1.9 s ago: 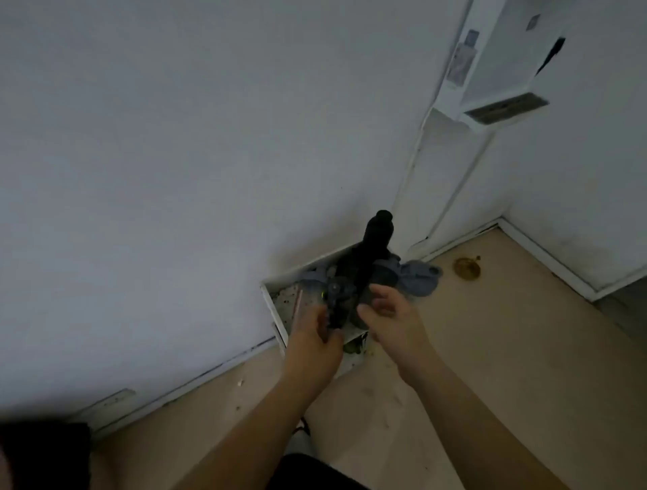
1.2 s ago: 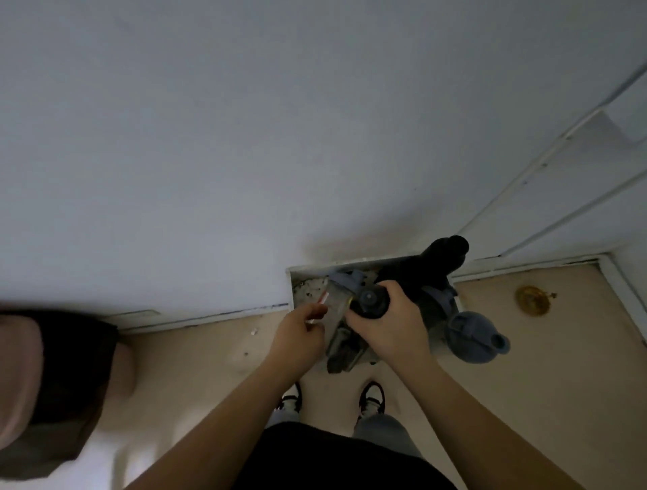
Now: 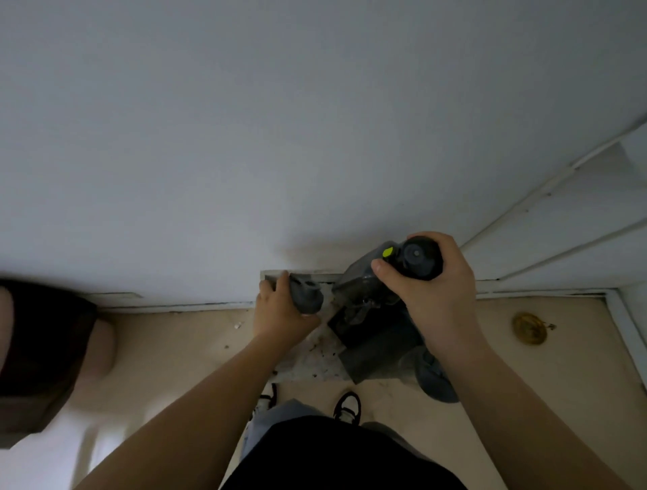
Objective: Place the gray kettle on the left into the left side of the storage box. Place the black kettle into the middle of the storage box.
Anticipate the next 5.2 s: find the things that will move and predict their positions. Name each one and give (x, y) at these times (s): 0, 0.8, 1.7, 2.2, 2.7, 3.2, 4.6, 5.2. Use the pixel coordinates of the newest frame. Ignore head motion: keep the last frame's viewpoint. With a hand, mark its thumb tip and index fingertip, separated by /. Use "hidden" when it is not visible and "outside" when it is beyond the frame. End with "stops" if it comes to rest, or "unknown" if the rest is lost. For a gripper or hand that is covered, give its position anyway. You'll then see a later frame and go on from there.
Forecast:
smoky sports bottle with yellow button: (389, 265) (291, 272) (286, 274) (299, 279) (282, 278) stops
gray-lidded shaker bottle: (304, 296) (279, 334) (280, 335) (278, 338) (278, 338) (282, 329) (272, 335) (272, 335)
wide black shaker bottle: (362, 319) (362, 319) (362, 319) (362, 319) (362, 319) (362, 319) (362, 319) (392, 307)
gray-lidded shaker bottle: (435, 376) hidden hidden hidden hidden hidden (435, 365) (448, 349)
left hand: (320, 317)/(288, 275) (298, 353)/(265, 309) (297, 356)/(260, 310) (295, 357)/(260, 308) (296, 359)/(261, 308) (297, 348)/(265, 301) (416, 384)/(427, 354) (387, 334)/(374, 310)
right hand: (379, 264)/(407, 243) (268, 287)/(281, 261) (261, 284)/(275, 262) (272, 244)/(308, 252) (260, 256)/(275, 273) (256, 263)/(267, 266) (420, 387)/(436, 343) (430, 358)/(456, 342)

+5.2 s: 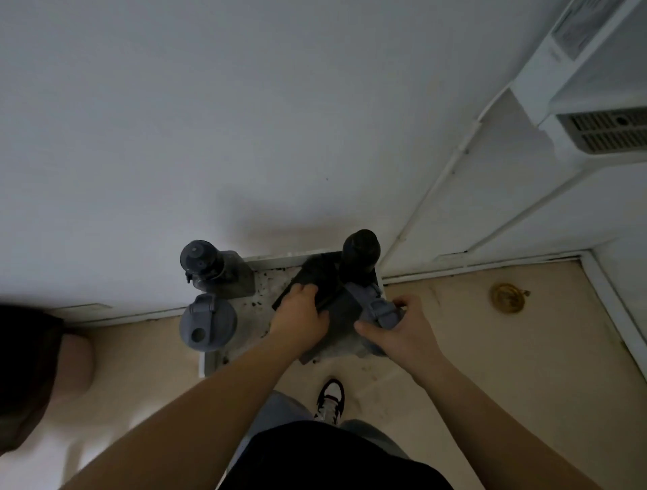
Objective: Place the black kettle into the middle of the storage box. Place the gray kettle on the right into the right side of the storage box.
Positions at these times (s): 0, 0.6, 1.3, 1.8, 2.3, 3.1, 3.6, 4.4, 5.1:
wide black shaker bottle: (313, 281) (322, 273) (297, 277) (278, 312) (276, 317) (277, 310) (284, 305) (276, 322) (300, 308)
slim black bottle: (359, 255) (359, 255) (356, 257) (312, 256) (260, 263) stops
gray-lidded shaker bottle: (344, 318) (344, 318) (344, 318) (344, 318) (344, 318) (344, 318) (333, 322) (298, 264) (326, 251)
gray-lidded shaker bottle: (382, 318) (375, 324) (380, 339) stops
left hand: (325, 311)/(315, 289) (333, 291)/(318, 252) (317, 302)/(279, 255) (296, 335)/(251, 286) (289, 333)/(246, 294) (288, 324)/(256, 288) (293, 326)/(267, 284) (284, 339)/(260, 296) (308, 331)/(280, 292)
right hand: (361, 328)/(386, 309) (347, 338)/(379, 306) (341, 260)/(357, 226) (299, 256)/(305, 236) (248, 272)/(247, 245) (341, 277)/(358, 275) (336, 286)/(353, 285) (289, 272)/(288, 242) (310, 278)/(317, 227)

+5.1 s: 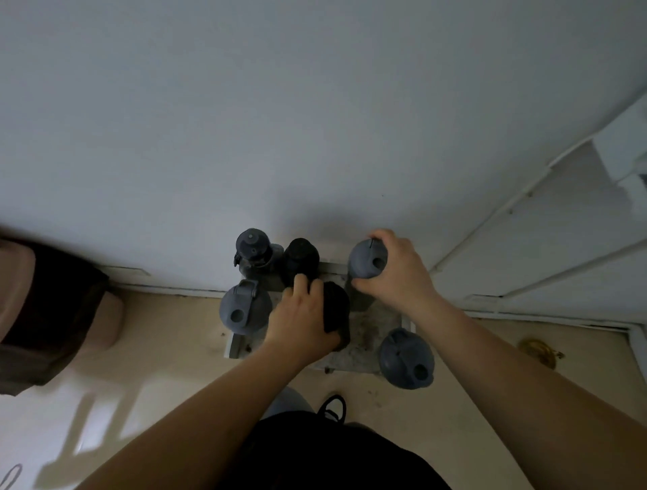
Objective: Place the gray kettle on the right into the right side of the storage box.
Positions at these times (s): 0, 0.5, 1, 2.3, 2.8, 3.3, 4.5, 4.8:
wide black shaker bottle: (334, 311) (355, 278) (352, 277) (346, 271) (346, 271) (346, 271) (350, 270) (365, 302)
gray-lidded shaker bottle: (367, 263) (400, 269) (386, 277) (368, 307) (340, 303) (347, 307) (398, 294) (401, 265)
gray-lidded shaker bottle: (405, 359) (405, 359) (405, 359) (328, 326) (302, 312) (306, 304) (293, 304) (293, 304)
left hand: (339, 335)/(319, 292) (360, 289)/(349, 254) (350, 293)/(340, 251) (327, 353)/(328, 299) (307, 338)/(307, 289) (303, 328)/(303, 280) (359, 295)/(370, 261) (358, 317)/(366, 285)
right hand: (352, 284)/(368, 238) (380, 290)/(405, 245) (370, 298)/(388, 254) (350, 326)/(370, 280) (323, 325)/(342, 281) (330, 331)/(348, 284) (386, 306)/(415, 271) (383, 281)/(410, 244)

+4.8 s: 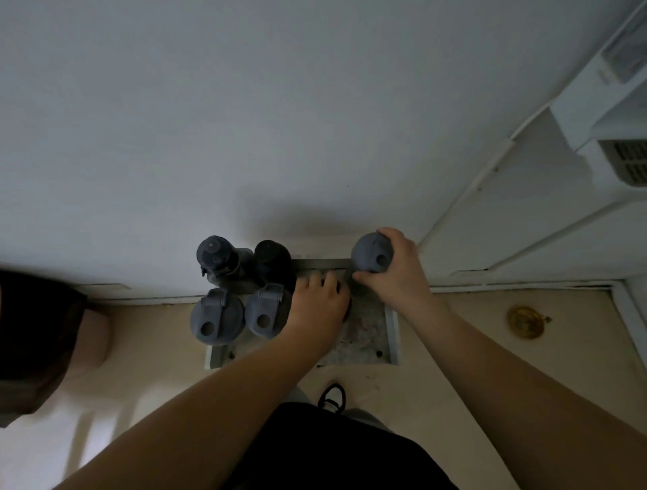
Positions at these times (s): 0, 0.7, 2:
wide black shaker bottle: (339, 298) (327, 311) (318, 310)
gray-lidded shaker bottle: (372, 256) (311, 257) (321, 258)
left hand: (333, 315)/(339, 280) (325, 334)/(320, 305) (275, 337)/(273, 288)
right hand: (354, 275)/(379, 233) (300, 277)/(315, 232) (308, 305)/(332, 297)

